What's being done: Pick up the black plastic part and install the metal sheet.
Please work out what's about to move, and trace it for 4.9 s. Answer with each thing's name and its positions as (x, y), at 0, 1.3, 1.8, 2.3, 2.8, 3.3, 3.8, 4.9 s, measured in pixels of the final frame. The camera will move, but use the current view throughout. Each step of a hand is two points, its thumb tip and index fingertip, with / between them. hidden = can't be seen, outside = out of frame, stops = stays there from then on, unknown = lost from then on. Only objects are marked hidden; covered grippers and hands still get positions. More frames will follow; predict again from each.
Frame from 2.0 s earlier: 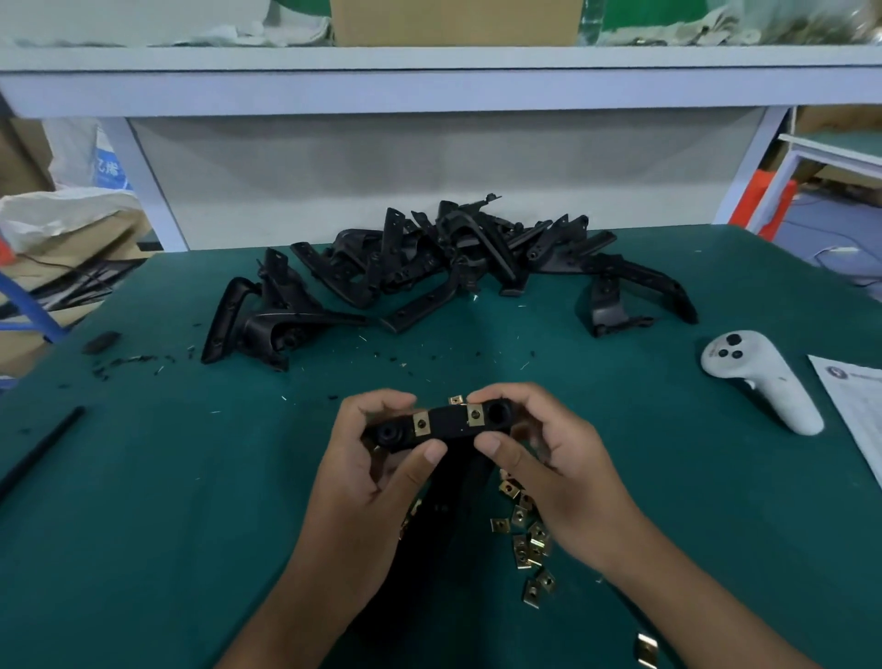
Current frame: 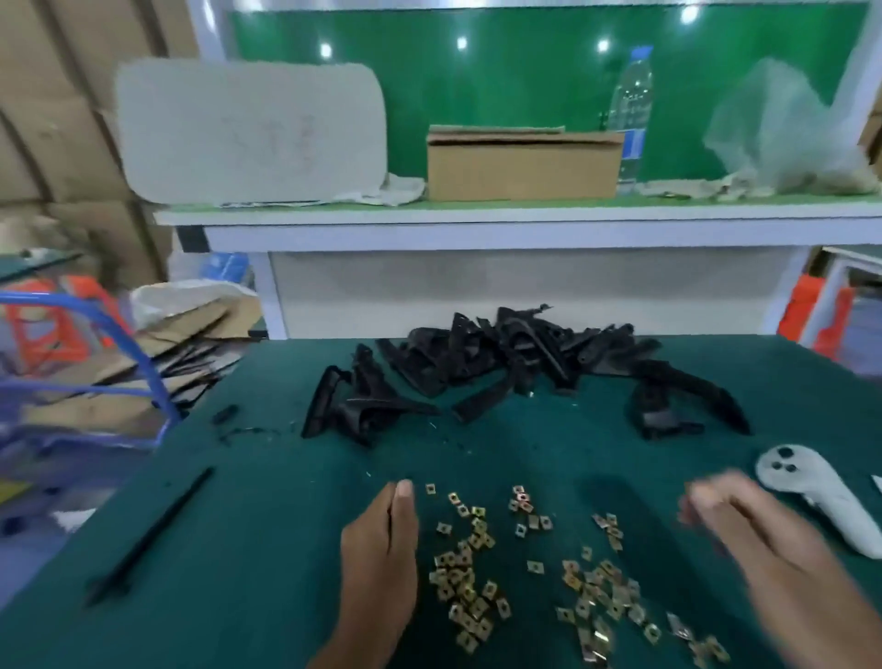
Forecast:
black plastic handle part: (372, 411) (420, 526) (452, 568) (472, 602) (474, 605) (492, 603) (496, 612) (497, 590)
small brass metal clip: hidden hidden hidden (539, 504) (533, 497) (517, 514) (504, 525) (487, 511)
left hand: (406, 484)/(404, 533) (387, 465)/(389, 470) (452, 499)/(442, 503) (492, 541)/(477, 534) (498, 542)/(481, 535) (512, 552)/(500, 530) (523, 565)/(493, 521) (504, 553)/(491, 504)
right hand: (673, 464)/(664, 494) (469, 619)/(457, 561) (506, 546)/(502, 547) (542, 492)/(532, 489) (537, 495)/(515, 475) (519, 509)/(517, 503) (512, 520)/(511, 516) (550, 474)/(520, 498)

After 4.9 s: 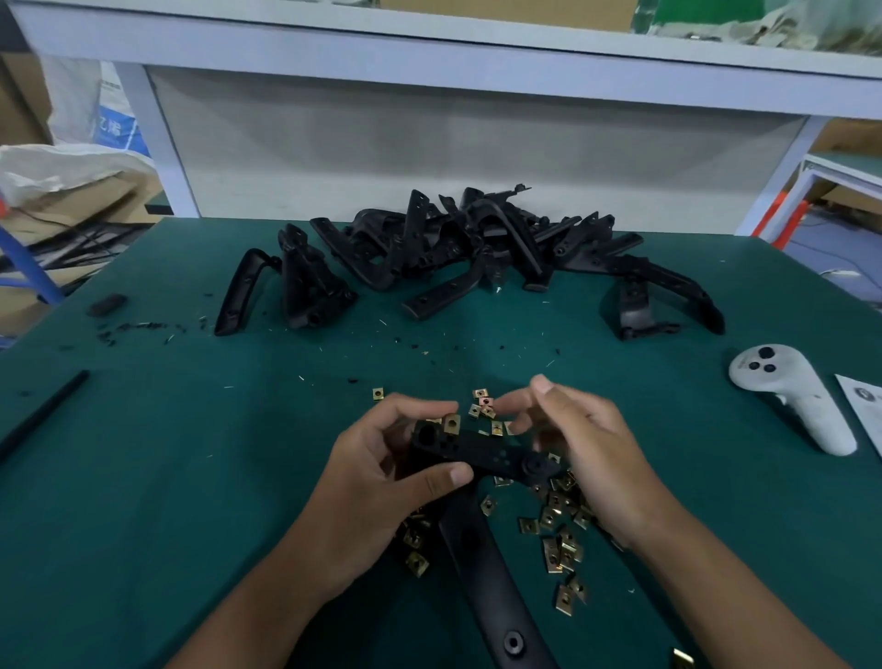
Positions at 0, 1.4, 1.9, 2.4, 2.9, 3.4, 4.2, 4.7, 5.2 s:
black plastic handle part: (458, 508) (447, 514) (448, 543) (445, 543) (447, 538) (451, 537) (444, 527) (421, 498) (429, 510)
small brass metal clip: (452, 425) (430, 439) (438, 461) (432, 459) (428, 455) (429, 455) (418, 444) (398, 427) (403, 435)
small brass metal clip: hidden hidden (508, 410) (497, 421) (486, 441) (486, 447) outside outside (504, 451)
left hand: (472, 474)/(457, 416) (460, 457)/(448, 431) (489, 501)/(459, 456) (489, 500)/(453, 453) (485, 492)/(450, 449) (487, 488)/(451, 447) (469, 473)/(433, 444) (447, 443)/(407, 424) (462, 454)/(416, 423)
right hand: (532, 379)/(492, 408) (518, 406)/(502, 396) (508, 410)/(485, 402) (505, 420)/(478, 402) (489, 434)/(479, 430) (494, 442)/(487, 443) (474, 443)/(470, 443) outside (515, 431)/(494, 424)

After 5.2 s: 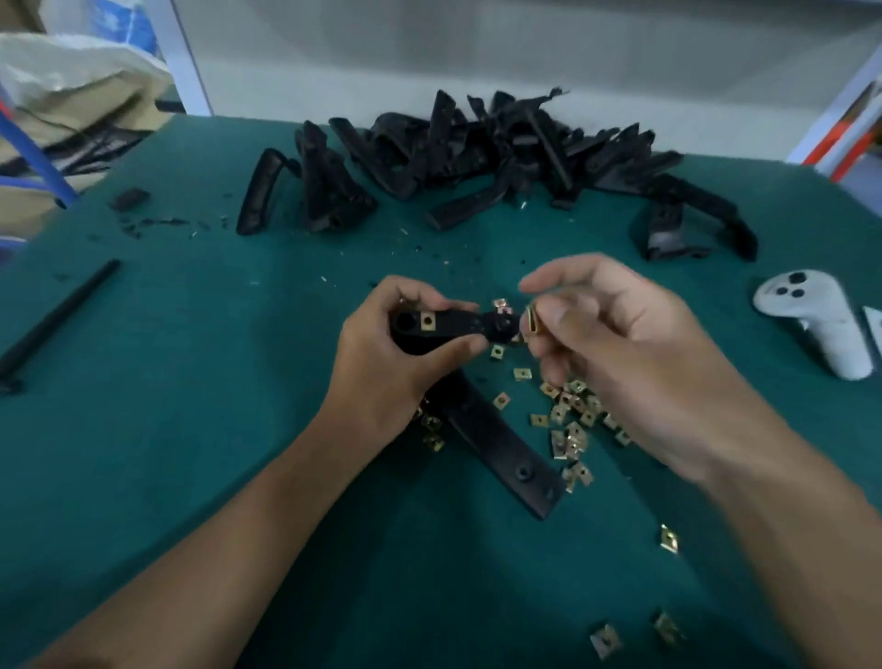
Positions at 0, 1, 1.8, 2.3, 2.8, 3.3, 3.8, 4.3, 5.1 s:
black plastic handle part: (449, 390) (476, 413) (476, 416) (476, 413) (465, 396) stops
small brass metal clip: (427, 321) (452, 337) (459, 339) (453, 337) (440, 324) stops
small brass metal clip: (531, 320) (517, 318) (512, 332) (508, 332) (496, 313) (493, 315) (490, 325) stops
left hand: (484, 342)/(440, 311) (511, 366)/(478, 328) (516, 373)/(489, 331) (509, 366)/(482, 325) (496, 355)/(470, 311) (491, 354)/(475, 322) (492, 352)/(474, 318) (489, 346)/(476, 315) (497, 344)/(474, 313)
right hand: (541, 309)/(523, 296) (520, 319)/(512, 297) (526, 336)/(507, 322) (530, 311)/(501, 314) (502, 338)/(522, 284) (501, 339)/(516, 303) (497, 334)/(497, 287) (499, 347)/(494, 325) (501, 344)/(496, 327)

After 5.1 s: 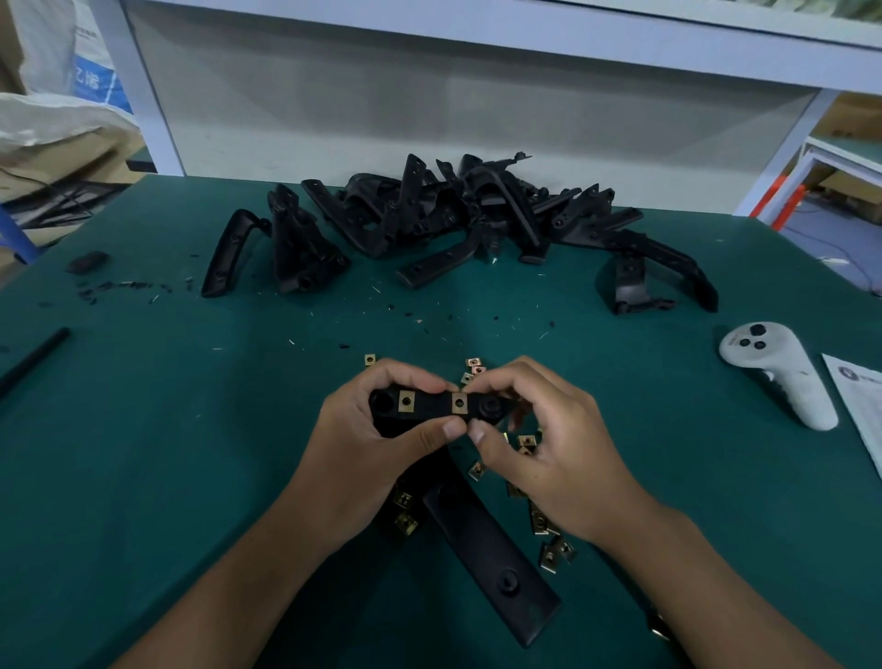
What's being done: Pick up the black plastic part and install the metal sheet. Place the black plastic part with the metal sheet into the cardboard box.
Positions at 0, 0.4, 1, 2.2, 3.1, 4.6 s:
black plastic handle part: (438, 477) (452, 471) outside hidden hidden hidden
black plastic handle part: (445, 259) (445, 259) hidden (451, 250) (447, 485) (486, 504)
small brass metal clip: (407, 401) (417, 397) outside hidden hidden hidden
small brass metal clip: (459, 403) (470, 393) outside hidden hidden hidden
left hand: (467, 423)/(443, 389) (457, 415)/(450, 383) outside (334, 345)/(347, 386) (460, 412)/(448, 389) (485, 456)/(480, 417)
right hand: (473, 419)/(467, 400) (478, 408)/(475, 388) outside (474, 227)/(513, 230) (499, 382)/(476, 383) (515, 390)/(531, 400)

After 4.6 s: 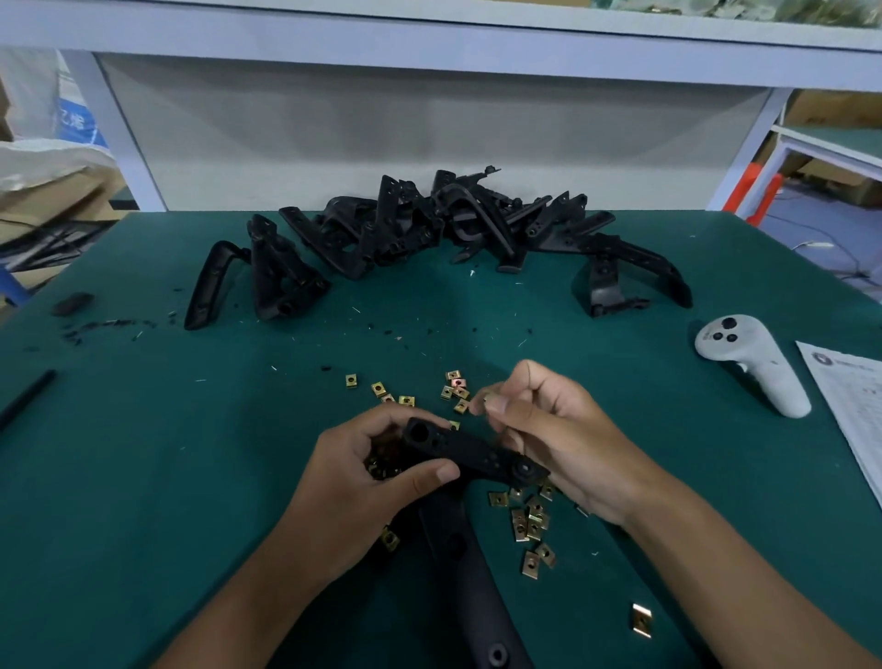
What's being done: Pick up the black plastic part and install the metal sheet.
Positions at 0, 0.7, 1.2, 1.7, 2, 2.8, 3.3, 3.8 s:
black plastic handle part: (445, 517) (455, 514) (455, 521) (458, 528) (458, 525) (440, 503) (456, 512) (454, 501)
small brass metal clip: hidden (473, 407) (465, 430) (472, 442) (471, 448) (447, 428) (443, 445) (436, 432)
small brass metal clip: hidden hidden hidden hidden hidden (474, 405) (464, 403) (503, 396)
left hand: (457, 469)/(450, 431) (451, 460)/(441, 423) (459, 469)/(455, 430) (462, 476)/(455, 437) (462, 477)/(454, 440) (445, 441)/(447, 402) (452, 466)/(449, 430) (449, 457)/(444, 428)
right hand: (483, 402)/(499, 411) (484, 403)/(481, 408) (473, 419)/(467, 423) (470, 426)/(464, 434) (469, 427)/(461, 433) (505, 391)/(476, 392) (484, 439)/(462, 393) (509, 386)/(498, 370)

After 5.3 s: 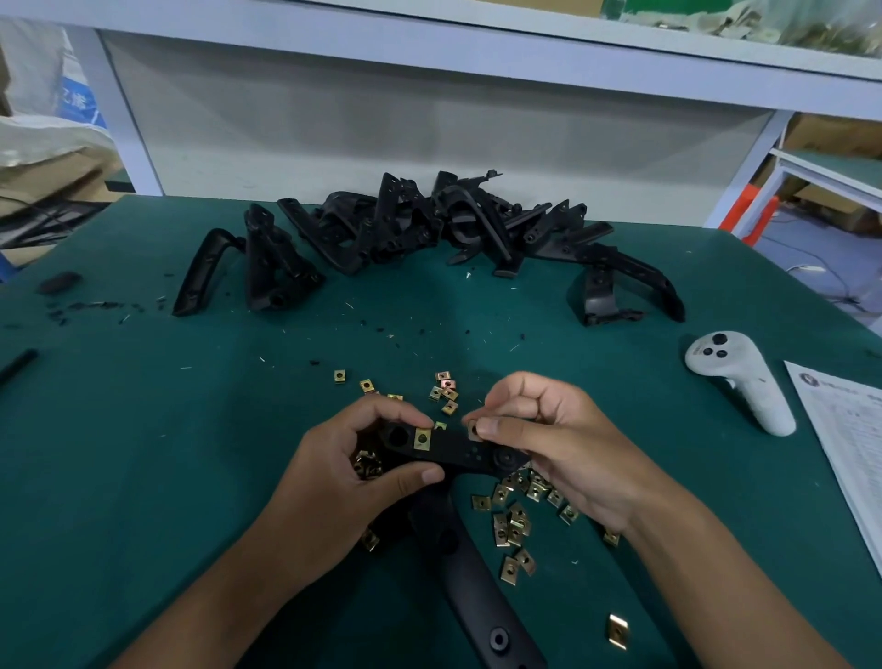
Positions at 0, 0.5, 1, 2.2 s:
black plastic handle part: (437, 513) (433, 512) (429, 506) (516, 499)
small brass metal clip: (422, 439) (421, 436) (419, 431) (483, 415)
small brass metal clip: (474, 432) (475, 434) (469, 433) (544, 422)
left hand: (441, 472)/(428, 427) (437, 466)/(429, 425) (433, 459)/(424, 420) (493, 456)/(488, 411)
right hand: (481, 431)/(481, 410) (475, 422)/(488, 414) (482, 412)/(489, 407) (538, 434)/(567, 373)

